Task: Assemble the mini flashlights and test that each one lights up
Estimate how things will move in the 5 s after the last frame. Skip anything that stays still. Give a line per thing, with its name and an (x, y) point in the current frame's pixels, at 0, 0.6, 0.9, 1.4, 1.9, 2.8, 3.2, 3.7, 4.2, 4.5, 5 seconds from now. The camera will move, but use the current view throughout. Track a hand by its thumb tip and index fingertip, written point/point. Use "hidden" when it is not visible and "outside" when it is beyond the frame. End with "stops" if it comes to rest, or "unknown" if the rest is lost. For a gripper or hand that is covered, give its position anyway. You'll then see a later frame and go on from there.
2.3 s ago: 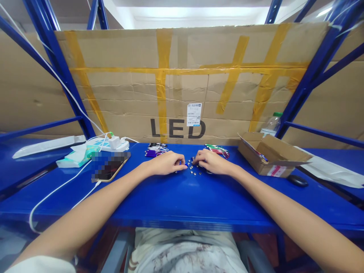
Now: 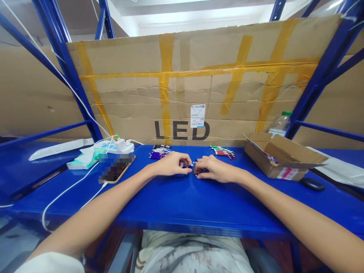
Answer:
left hand: (191, 172)/(190, 168) (192, 168)/(191, 164) (193, 168)/(192, 164) (194, 170)/(193, 166) (194, 171)/(191, 167) (192, 168)/(190, 165) (189, 164)/(191, 162) (194, 169)/(192, 165) (195, 171)/(193, 168) (192, 169)/(191, 167) (194, 172)/(192, 168)
right hand: (197, 177)/(197, 177) (200, 161)/(200, 161) (201, 160)/(200, 160) (199, 159)/(199, 161) (195, 164)/(194, 162) (194, 171)/(200, 167) (199, 177)/(201, 177) (199, 160)/(201, 160) (196, 166)/(195, 168) (201, 165)/(200, 166) (198, 163)/(198, 165)

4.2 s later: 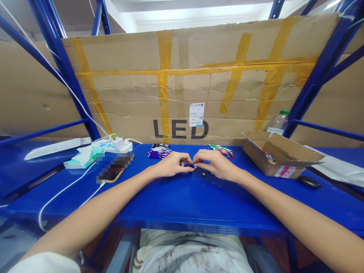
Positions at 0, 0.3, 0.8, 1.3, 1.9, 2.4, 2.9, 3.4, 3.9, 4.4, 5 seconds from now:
blue mini flashlight body: (188, 165) (188, 164) (189, 165) (189, 166) (190, 167) (191, 166) (191, 165) (193, 161) (193, 155) (192, 157) (191, 158)
left hand: (194, 170)/(192, 167) (191, 168)/(190, 165) (193, 171)/(191, 167) (195, 172)/(191, 168) (195, 171)/(193, 167) (195, 171)/(194, 167) (194, 169)/(195, 166) (195, 165)/(197, 162) (195, 154)/(196, 158) (197, 152)/(194, 164) (195, 153)/(190, 165)
right hand: (195, 164)/(194, 167) (200, 163)/(199, 165) (197, 161)/(197, 164) (193, 162)/(197, 165) (204, 164)/(206, 165) (212, 171)/(211, 171) (207, 167)/(208, 168) (198, 162)/(202, 159) (198, 154)/(201, 156) (198, 155)/(199, 156) (200, 158)/(194, 158)

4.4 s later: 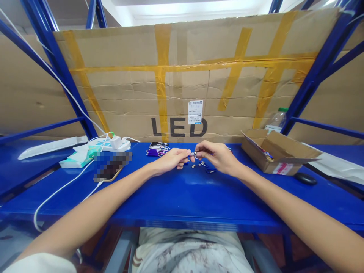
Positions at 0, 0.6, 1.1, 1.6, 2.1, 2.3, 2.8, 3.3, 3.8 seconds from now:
left hand: (196, 150)/(193, 162) (194, 151)/(188, 163) (196, 153)/(192, 161) (195, 154)/(190, 165) (192, 153)/(194, 155) (194, 153)/(193, 151) (197, 151)/(192, 161) (196, 152)/(194, 159) (193, 154)/(194, 156)
right hand: (197, 153)/(198, 154) (199, 156)/(193, 156) (198, 157)/(195, 157) (200, 161)/(194, 162) (197, 155)/(197, 155) (197, 152)/(198, 152) (198, 155)/(196, 156) (199, 156)/(194, 156) (199, 154)/(198, 156)

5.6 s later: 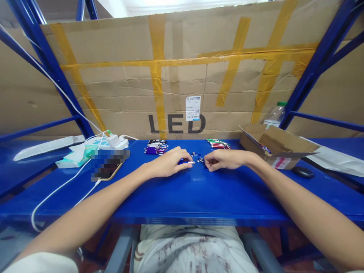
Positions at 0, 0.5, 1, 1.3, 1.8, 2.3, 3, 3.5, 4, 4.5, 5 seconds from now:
blue mini flashlight body: (187, 161) (187, 157) (187, 155) (186, 156) (186, 155) (186, 153) (191, 169) (186, 175) stops
blue carabiner clip: (207, 165) (199, 156) (197, 154) (197, 154) (195, 154) (195, 153) (197, 178) stops
left hand: (193, 166)/(192, 164) (194, 160)/(194, 160) (193, 159)/(192, 157) (194, 159)/(192, 157) (193, 159)/(189, 157) (191, 157)/(185, 156) (193, 172)/(192, 171) (181, 162)/(182, 159) (186, 158)/(186, 155) (192, 165)/(189, 163) (193, 167)/(186, 165)
right hand: (210, 172)/(213, 171) (199, 156)/(198, 155) (196, 155)/(191, 157) (195, 156)/(193, 158) (193, 156)/(195, 162) (192, 154)/(193, 160) (203, 165)/(208, 174) (193, 165)/(189, 165) (194, 153)/(195, 153) (190, 157)/(193, 155) (190, 161)/(191, 158)

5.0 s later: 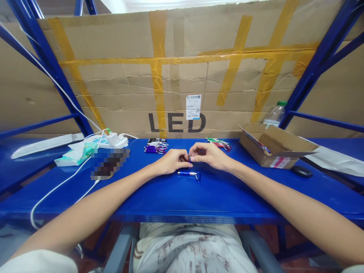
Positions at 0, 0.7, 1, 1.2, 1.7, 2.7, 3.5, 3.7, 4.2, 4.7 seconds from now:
left hand: (194, 166)/(187, 163) (189, 157)/(187, 155) (189, 158)/(189, 155) (189, 159)/(190, 158) (190, 161)/(190, 159) (191, 165)/(189, 163) (192, 164)/(187, 162) (192, 164)/(188, 162) (192, 164)/(189, 162) (191, 160)/(191, 160)
right hand: (190, 160)/(191, 157) (196, 149)/(194, 150) (195, 159)/(191, 159) (194, 161)/(191, 163) (193, 152)/(193, 153) (198, 160)/(199, 162) (194, 155)/(190, 157) (194, 157)/(189, 159) (201, 157)/(201, 158) (195, 153)/(193, 154)

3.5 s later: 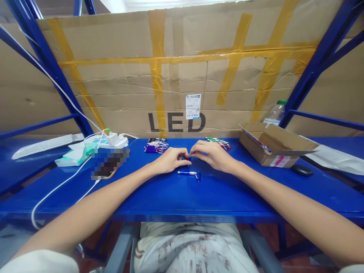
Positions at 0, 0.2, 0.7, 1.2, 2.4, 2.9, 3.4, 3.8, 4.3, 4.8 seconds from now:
blue mini flashlight body: (187, 159) (186, 158) (187, 158) (187, 156) (187, 150) (188, 150) (187, 152) (187, 152) (184, 152) (185, 156)
left hand: (191, 163)/(187, 161) (191, 164)/(187, 162) (192, 164)/(188, 161) (191, 160)/(191, 160) (192, 145)/(187, 159) (192, 147)/(187, 159) (190, 152)/(189, 155) (189, 153)/(186, 156) (192, 153)/(187, 153) (191, 158)/(188, 158)
right hand: (193, 154)/(190, 157) (193, 156)/(189, 159) (201, 156)/(200, 157) (194, 152)/(192, 153) (195, 150)/(190, 146) (196, 151)/(190, 151) (193, 151)/(194, 147) (191, 153)/(194, 148) (193, 150)/(195, 153) (194, 147)/(198, 154)

